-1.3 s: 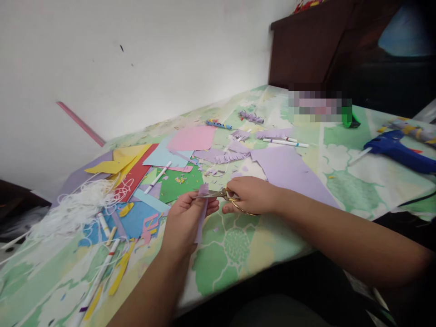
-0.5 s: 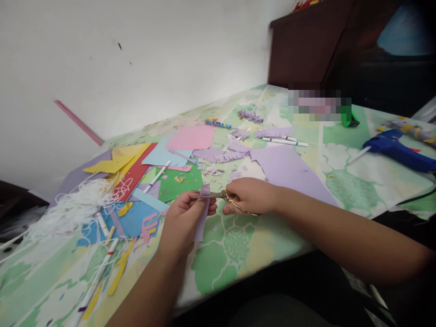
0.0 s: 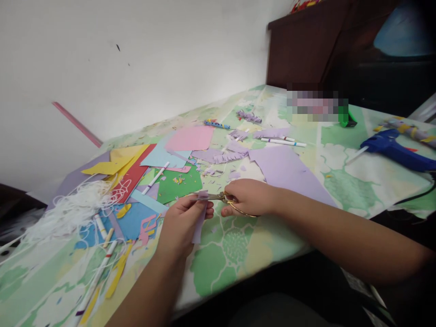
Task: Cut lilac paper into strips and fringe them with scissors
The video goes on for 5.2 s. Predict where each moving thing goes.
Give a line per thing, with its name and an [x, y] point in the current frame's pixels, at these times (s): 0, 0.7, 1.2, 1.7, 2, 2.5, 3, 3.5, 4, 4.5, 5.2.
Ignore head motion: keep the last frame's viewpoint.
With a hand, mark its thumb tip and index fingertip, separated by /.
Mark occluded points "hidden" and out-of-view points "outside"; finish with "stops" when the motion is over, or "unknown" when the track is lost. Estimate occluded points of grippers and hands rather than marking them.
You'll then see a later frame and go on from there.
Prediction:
narrow lilac paper strip: [201, 213] [203, 199] [201, 196] [202, 194] [199, 193] [203, 194] [200, 192] [204, 192] [200, 191] stops

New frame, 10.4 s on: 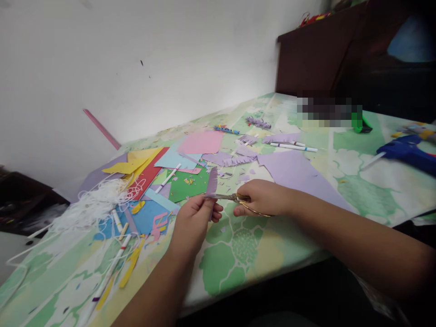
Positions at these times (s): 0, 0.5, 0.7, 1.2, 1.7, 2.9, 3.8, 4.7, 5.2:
narrow lilac paper strip: [212, 185] [212, 186] [210, 186] [211, 185] [211, 183] [213, 181] [212, 180] [209, 177] [213, 178]

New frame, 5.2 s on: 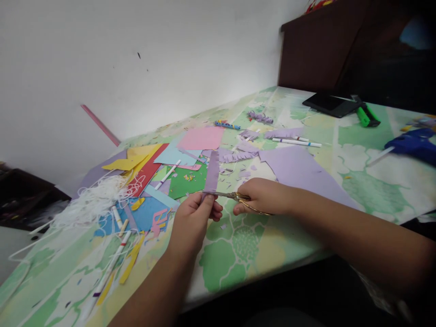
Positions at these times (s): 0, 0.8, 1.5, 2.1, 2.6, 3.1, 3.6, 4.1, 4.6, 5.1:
left hand: [215, 194]/[218, 200] [214, 194]/[217, 202] [214, 194]/[217, 196] [208, 193]/[210, 196] [213, 194]/[216, 197] stops

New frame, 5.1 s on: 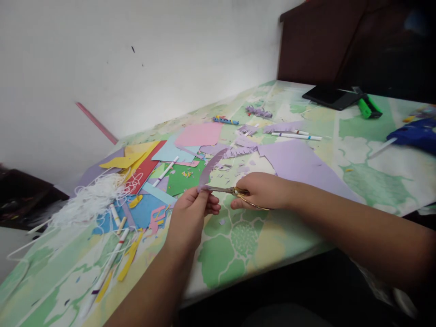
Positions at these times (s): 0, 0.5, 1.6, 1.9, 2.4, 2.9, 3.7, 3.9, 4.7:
narrow lilac paper strip: [211, 166] [211, 163] [209, 182] [208, 182] [209, 177] [206, 185] [203, 182] [205, 184] [208, 181]

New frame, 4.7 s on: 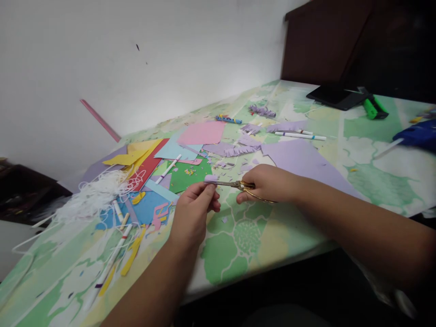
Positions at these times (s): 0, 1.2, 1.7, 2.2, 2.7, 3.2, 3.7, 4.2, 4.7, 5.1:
gold-handled scissors: [240, 185] [254, 112] [334, 158] [329, 222] [353, 244] outside outside [339, 162] [272, 173] [274, 181]
narrow lilac paper strip: [211, 179] [236, 149] stops
large lilac paper sheet: [308, 167] [308, 167] [308, 167] [308, 167] [308, 167] [378, 185] [335, 210] [261, 211] [258, 225] [258, 237]
left hand: [216, 184]/[217, 188] [214, 182]/[215, 185] [243, 226]/[262, 214] unknown
right hand: [237, 202]/[253, 196] [256, 126]/[257, 122] [323, 174]/[337, 169] [335, 236]/[338, 221] [360, 236]/[349, 237] outside [405, 179]/[427, 191] [338, 185]/[355, 175] [273, 204]/[286, 183] [277, 219]/[288, 193]

